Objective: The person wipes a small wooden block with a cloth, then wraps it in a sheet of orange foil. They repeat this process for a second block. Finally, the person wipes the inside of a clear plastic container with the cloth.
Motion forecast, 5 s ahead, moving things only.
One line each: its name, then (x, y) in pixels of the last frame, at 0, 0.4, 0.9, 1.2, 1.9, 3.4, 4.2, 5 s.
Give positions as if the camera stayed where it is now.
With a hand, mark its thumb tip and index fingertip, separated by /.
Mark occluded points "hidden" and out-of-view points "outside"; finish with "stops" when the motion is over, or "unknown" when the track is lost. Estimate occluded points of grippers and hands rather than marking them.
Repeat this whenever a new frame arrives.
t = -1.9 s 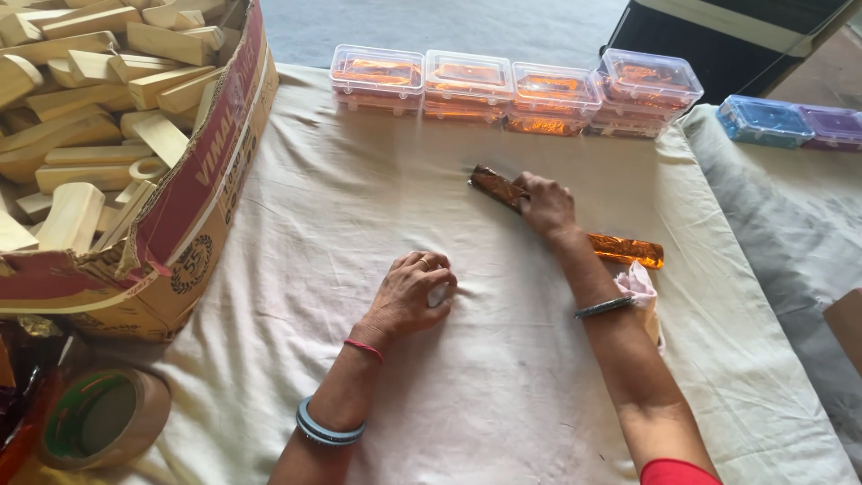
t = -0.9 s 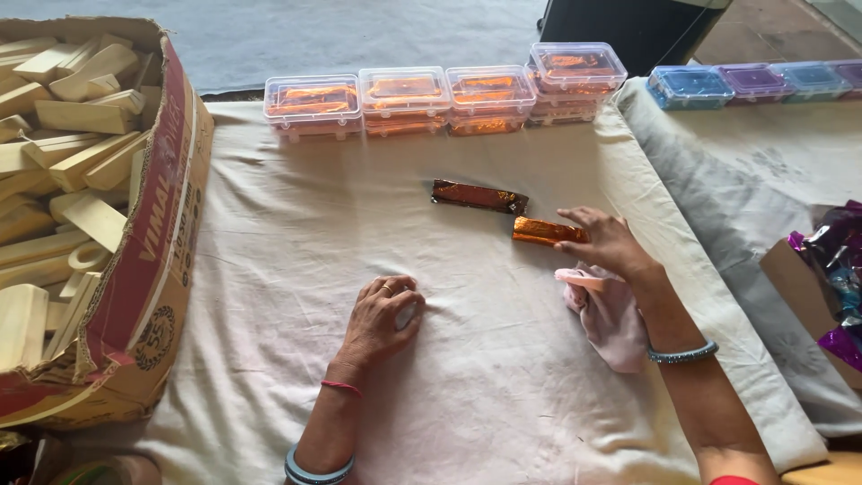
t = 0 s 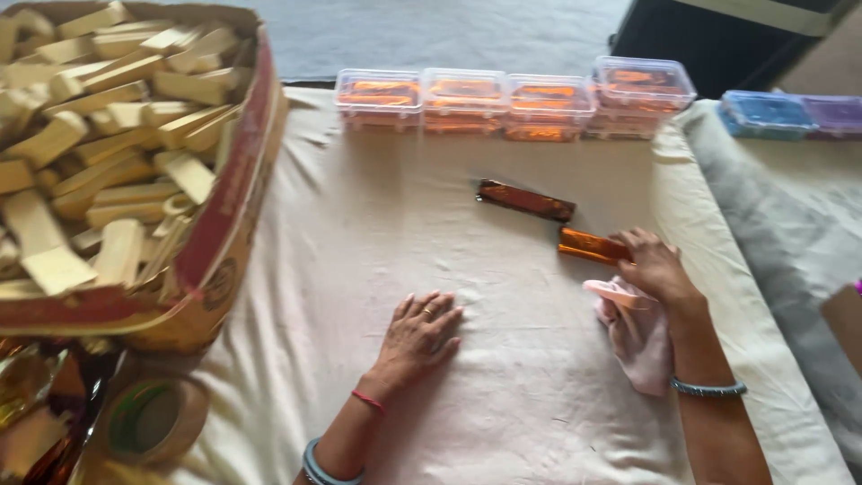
left hand: (458, 339)/(460, 306) (512, 228)/(516, 194) (508, 213)/(509, 199) (505, 207)/(514, 190) (312, 374)/(312, 335) outside outside outside
right hand: (620, 259)/(613, 233) (554, 220)/(564, 195) (583, 219)/(574, 210) (542, 222)/(538, 192) (510, 287)/(507, 265) (517, 289)/(509, 270) (528, 277)/(522, 263) (524, 280)/(518, 264)

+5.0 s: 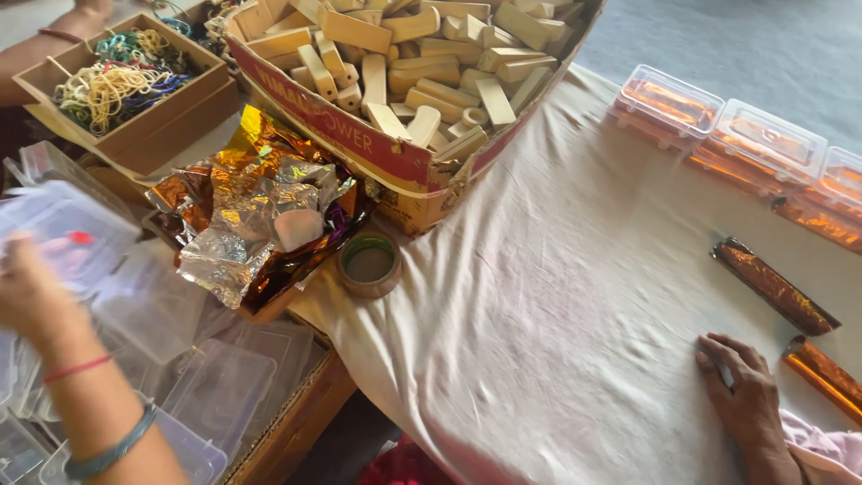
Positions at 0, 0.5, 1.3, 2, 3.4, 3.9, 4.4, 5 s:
pale pink wiping cloth: (824, 451) (824, 451) (824, 451) (822, 459) (737, 280) (729, 281) (757, 310) (722, 274)
clear hinged plastic container with red dot: (65, 242) (304, 267) (664, 304) (654, 311) stops
right hand: (702, 357)/(705, 338) (695, 349)/(697, 333) (700, 382)/(712, 359) outside/(827, 453) (685, 301)/(695, 276) (689, 303)/(695, 275) (722, 343)/(716, 318) (688, 291)/(691, 266)

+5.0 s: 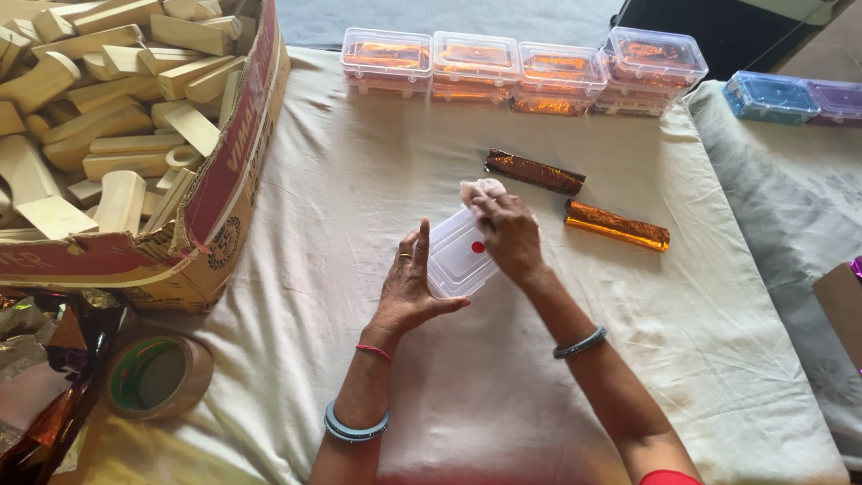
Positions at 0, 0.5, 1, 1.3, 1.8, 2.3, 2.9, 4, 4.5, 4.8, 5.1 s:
pale pink wiping cloth: (482, 195) (513, 201) (457, 277) (550, 229) (499, 250) (500, 256) (505, 235) (588, 247) (518, 290) (514, 277) (521, 271)
clear hinged plastic container with red dot: (467, 248) (478, 248) (483, 248) (477, 240) (479, 243) (485, 251) (486, 266) (471, 248) (429, 253) (421, 261) (466, 256)
left hand: (468, 310)/(421, 218) (466, 316)/(435, 224) (473, 313)/(444, 228) (473, 285)/(441, 235) (468, 283)/(443, 240) (450, 264)/(446, 256) (453, 259)/(457, 276) (394, 256)/(403, 212) (412, 239)/(382, 213) (403, 242)/(369, 221) (481, 319)/(457, 233)
right hand: (479, 215)/(469, 195) (515, 228)/(502, 205) (471, 299)/(458, 288) (548, 253)/(544, 230) (498, 279)/(484, 254) (503, 288)/(488, 268) (500, 269)/(493, 250) (593, 239)/(596, 218) (516, 280)/(504, 271) (513, 275)/(508, 255) (523, 266)/(516, 246)

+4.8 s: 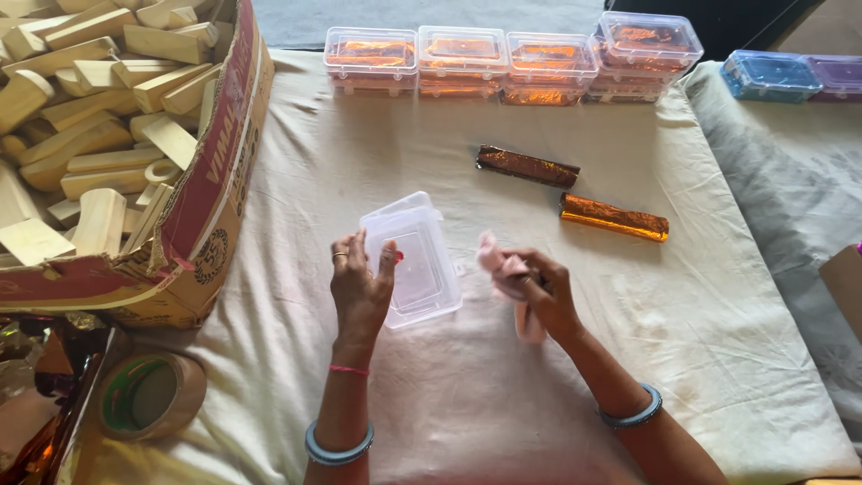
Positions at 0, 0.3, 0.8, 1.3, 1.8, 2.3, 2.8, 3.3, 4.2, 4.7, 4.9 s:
pale pink wiping cloth: (509, 276) (516, 269) (504, 285) (520, 231) (403, 242) (403, 235) (470, 200) (432, 256) (396, 240) (465, 197) (466, 194)
clear hinged plastic container with red dot: (412, 263) (459, 255) (461, 249) (434, 258) (448, 263) (446, 258) (442, 268) (440, 267) (444, 268) (433, 268) (434, 269)
left hand: (393, 244)/(359, 223) (476, 320)/(449, 233) (462, 280)/(432, 225) (368, 233)/(401, 221) (363, 241)/(409, 220) (366, 240)/(411, 228) (364, 239)/(406, 225) (360, 235)/(401, 215) (362, 237)/(404, 225) stops
right hand: (508, 273)/(502, 253) (518, 264)/(511, 243) (502, 279)/(492, 258) (520, 229)/(518, 207) (401, 275)/(385, 252) (397, 263)/(393, 232) (465, 222)/(458, 198) (423, 281)/(422, 268) (388, 270)/(377, 242) (464, 220)/(456, 205) (468, 218)/(457, 193)

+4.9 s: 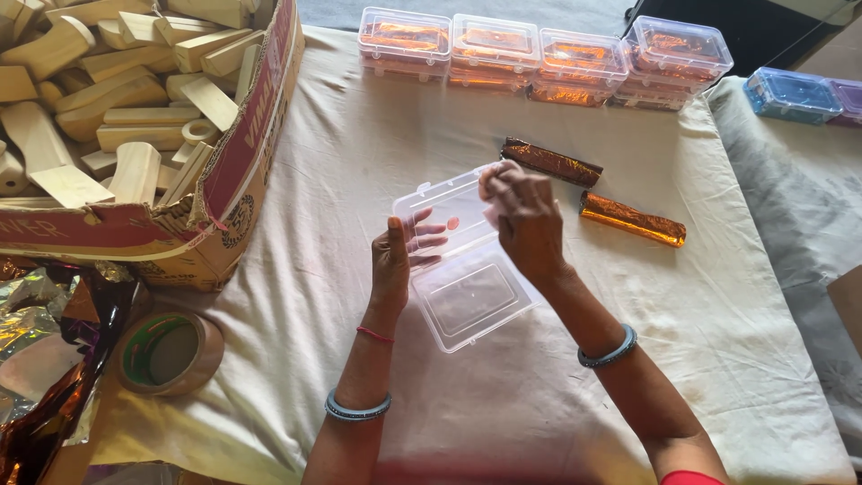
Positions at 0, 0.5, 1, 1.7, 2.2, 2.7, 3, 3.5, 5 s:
pale pink wiping cloth: (497, 186) (476, 238) (501, 242) (434, 289) (478, 249) (469, 279) (448, 318) (480, 263) (483, 250)
clear hinged plastic container with red dot: (462, 256) (460, 256) (461, 254) (452, 219) (472, 231) (464, 222) (475, 228) stops
left hand: (391, 218)/(428, 212) (395, 220)/(427, 208) (433, 232)/(425, 243) (407, 227)/(432, 227) (448, 245)/(453, 238) (431, 240)/(445, 224) (449, 252)/(452, 227) (456, 248)/(461, 227) (440, 247)/(460, 228)
right hand: (497, 210)/(489, 184) (458, 262)/(451, 249) (484, 258)/(492, 238) (435, 300)/(424, 271) (469, 253)/(481, 228) (462, 265)/(453, 245) (438, 315)/(428, 293) (474, 251)/(475, 242) (467, 263)/(483, 245)

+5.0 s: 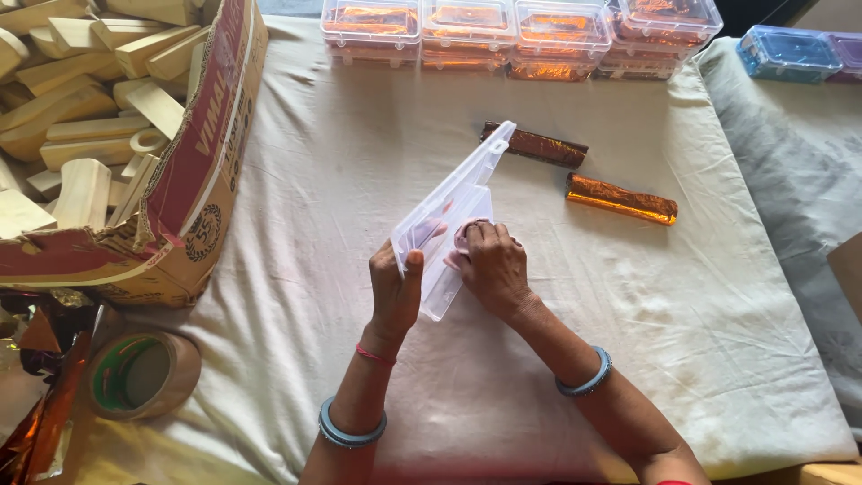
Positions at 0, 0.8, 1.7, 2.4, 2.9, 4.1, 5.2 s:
pale pink wiping cloth: (466, 241) (440, 244) (426, 252) (443, 283) (465, 278) (490, 273) (519, 215)
clear hinged plastic container with red dot: (448, 222) (427, 214) (435, 213) (461, 222) (402, 206) (442, 234) (447, 218)
left hand: (412, 245)/(436, 223) (389, 239)/(414, 215) (394, 237)/(418, 218) (435, 247)/(434, 211) (379, 225)/(378, 204) (409, 234)/(422, 217) (411, 229)/(426, 223)
right hand: (451, 255)/(466, 235) (437, 261)/(431, 250) (420, 268)/(419, 248) (435, 282)/(434, 268) (461, 276)/(459, 271) (512, 214)/(480, 208) (552, 197)/(522, 182)

